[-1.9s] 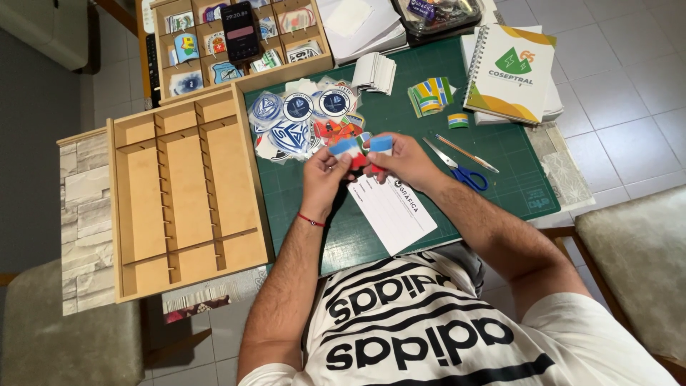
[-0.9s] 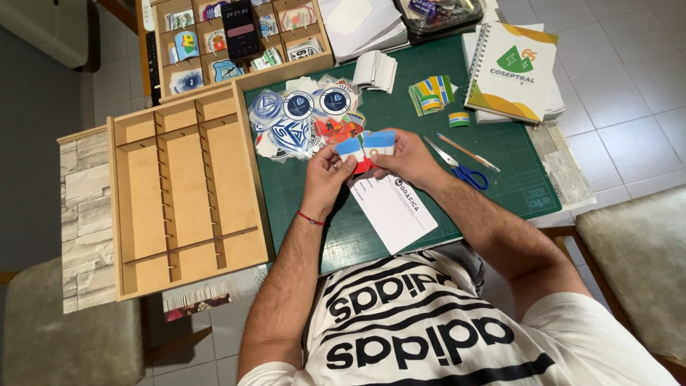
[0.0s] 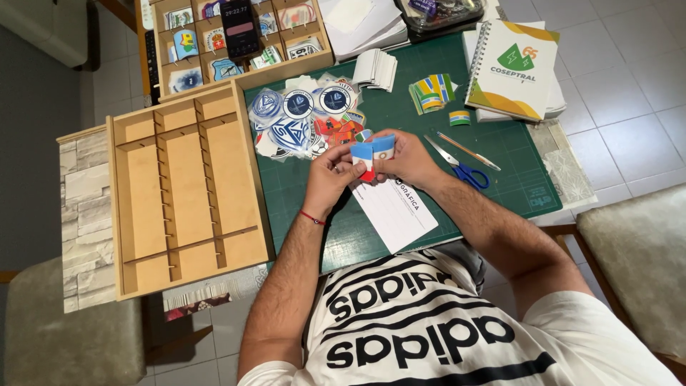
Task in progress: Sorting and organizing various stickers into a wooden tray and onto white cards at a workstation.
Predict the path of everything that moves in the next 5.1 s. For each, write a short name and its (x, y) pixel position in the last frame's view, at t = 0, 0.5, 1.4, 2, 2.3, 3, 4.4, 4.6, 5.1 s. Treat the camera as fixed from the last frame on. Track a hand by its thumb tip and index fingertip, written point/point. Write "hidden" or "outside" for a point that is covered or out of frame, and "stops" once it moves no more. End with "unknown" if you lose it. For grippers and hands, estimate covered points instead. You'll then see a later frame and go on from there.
left hand: (367, 164)/(358, 146) (355, 154)/(349, 152) (352, 152)/(348, 151) (366, 161)/(359, 154) (371, 164)/(362, 147) (348, 149)/(345, 145) (367, 163)/(362, 148) (367, 165)/(362, 152) (351, 152)/(349, 147)
right hand: (368, 167)/(368, 143) (370, 146)/(367, 142) (370, 156)/(370, 137) (369, 164)/(369, 141) (368, 171)/(369, 146) (376, 155)/(367, 139) (368, 164)/(367, 141) (367, 166)/(367, 143) (370, 148)/(367, 139)

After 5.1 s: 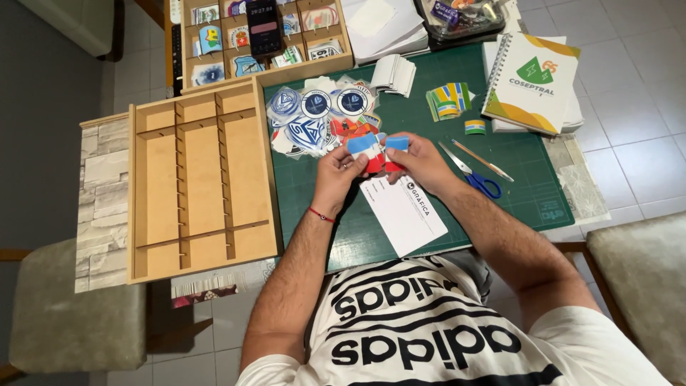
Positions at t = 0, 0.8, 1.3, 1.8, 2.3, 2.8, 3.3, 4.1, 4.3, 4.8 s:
left hand: (367, 154)/(364, 150) (375, 159)/(370, 148) (383, 167)/(378, 154) (379, 164)/(374, 159) (360, 151)/(358, 147) (378, 161)/(375, 150) (386, 166)/(382, 155) (366, 153)/(364, 148) (372, 156)/(370, 149) (381, 162)/(379, 151)
right hand: (386, 152)/(383, 143) (384, 163)/(384, 143) (383, 168)/(385, 145) (382, 159)/(382, 145) (389, 154)/(385, 140) (385, 162)/(385, 146) (382, 169)/(385, 147) (388, 157)/(384, 142) (386, 159)/(385, 143) (384, 168)/(384, 145)

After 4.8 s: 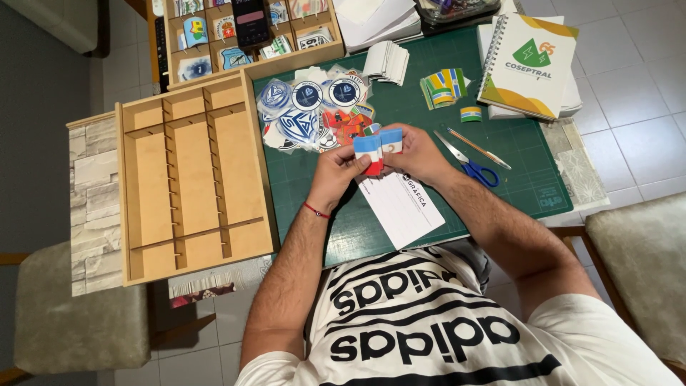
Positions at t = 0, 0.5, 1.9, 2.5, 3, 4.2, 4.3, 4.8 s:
left hand: (374, 153)/(372, 143) (358, 144)/(357, 139) (356, 142)/(356, 139) (366, 149)/(364, 141) (371, 152)/(369, 146) (371, 150)/(366, 139) (375, 153)/(369, 141) (364, 150)/(362, 146)

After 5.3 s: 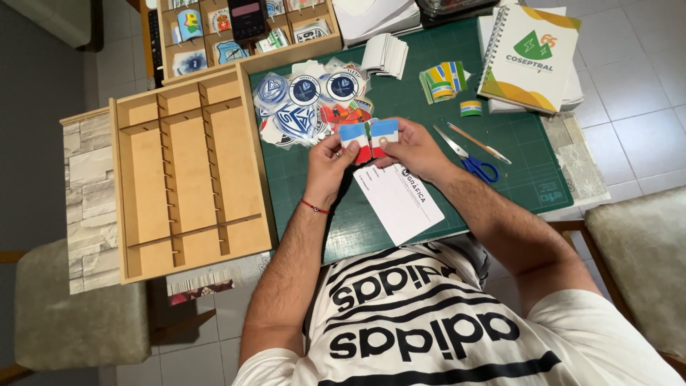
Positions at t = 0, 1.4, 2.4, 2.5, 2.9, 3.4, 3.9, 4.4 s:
stack of blue, white and red flag stickers: (369, 140) (365, 143) (386, 178) (384, 181) (384, 182) (388, 185) (366, 183) (330, 179)
left hand: (357, 140)/(355, 134) (358, 141)/(357, 132) (379, 186)/(377, 170) (374, 186)/(370, 163) (376, 185)/(366, 161) (374, 191)/(379, 174) (355, 189)/(357, 181) (323, 183)/(313, 174)
right hand: (379, 145)/(373, 126) (379, 139)/(375, 135) (386, 181)/(377, 169) (392, 183)/(383, 173) (389, 184)/(378, 173) (386, 190)/(380, 179) (393, 193)/(398, 163) (385, 219)/(401, 172)

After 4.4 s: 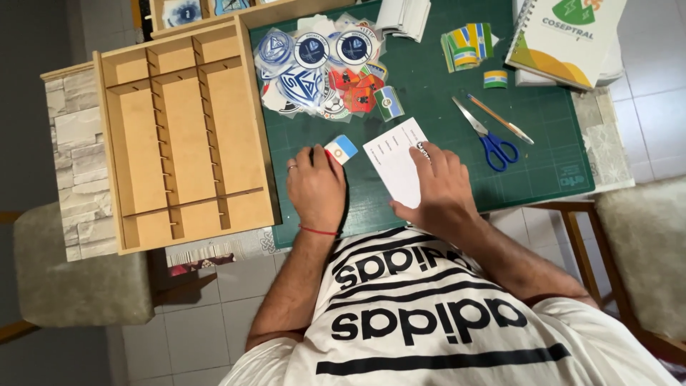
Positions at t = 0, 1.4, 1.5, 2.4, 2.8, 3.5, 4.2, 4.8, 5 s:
white Grafica notepad: (405, 168) (419, 179) (415, 182) (454, 177) (442, 168) (436, 162) (432, 163) (416, 166) (420, 172)
orange ballpoint pen: (501, 119) (501, 119) (501, 119) (501, 119) (501, 119) (499, 121) (508, 124) (449, 173) (451, 169)
left hand: (329, 157)/(319, 147) (402, 137)/(404, 139) (370, 117)/(366, 118) (397, 168)/(393, 171) (398, 159)/(394, 133) (408, 195)/(427, 181) (415, 187)/(403, 169) (407, 223)/(410, 195) (399, 223)/(406, 182)
right hand: (393, 198)/(414, 149) (413, 149)/(412, 136) (416, 150)/(413, 145) (529, 156)/(508, 147) (464, 174)/(463, 160) (493, 128)/(500, 123) (516, 129)/(515, 127) (442, 173)/(454, 141) (446, 167)/(443, 141)

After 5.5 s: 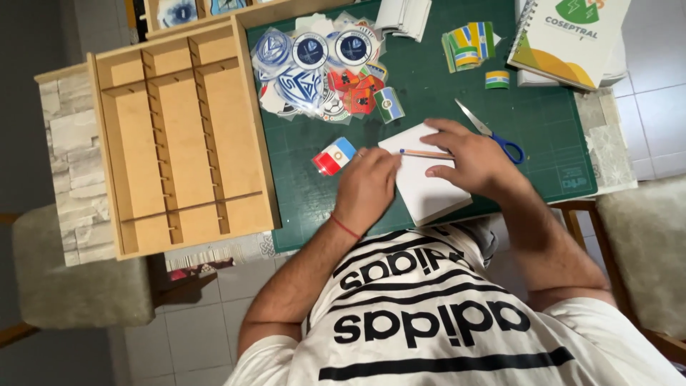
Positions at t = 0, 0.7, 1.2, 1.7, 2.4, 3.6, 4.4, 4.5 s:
orange ballpoint pen: (434, 154) (406, 118) (426, 106) (429, 121) (453, 123) (427, 171) (415, 127) (412, 130)
left hand: (398, 162)/(398, 163) (395, 136)/(394, 136) (393, 136)/(393, 136) (399, 123)/(392, 134) (403, 159)/(397, 140) (413, 194)/(403, 167) (434, 228)/(404, 163) (432, 228)/(405, 164)
right hand: (427, 172)/(425, 141) (404, 136)/(406, 131) (421, 125)/(426, 119) (421, 133)/(421, 127) (446, 117)/(411, 118) (416, 173)/(418, 159) (388, 147)/(384, 139) (386, 149)/(382, 141)

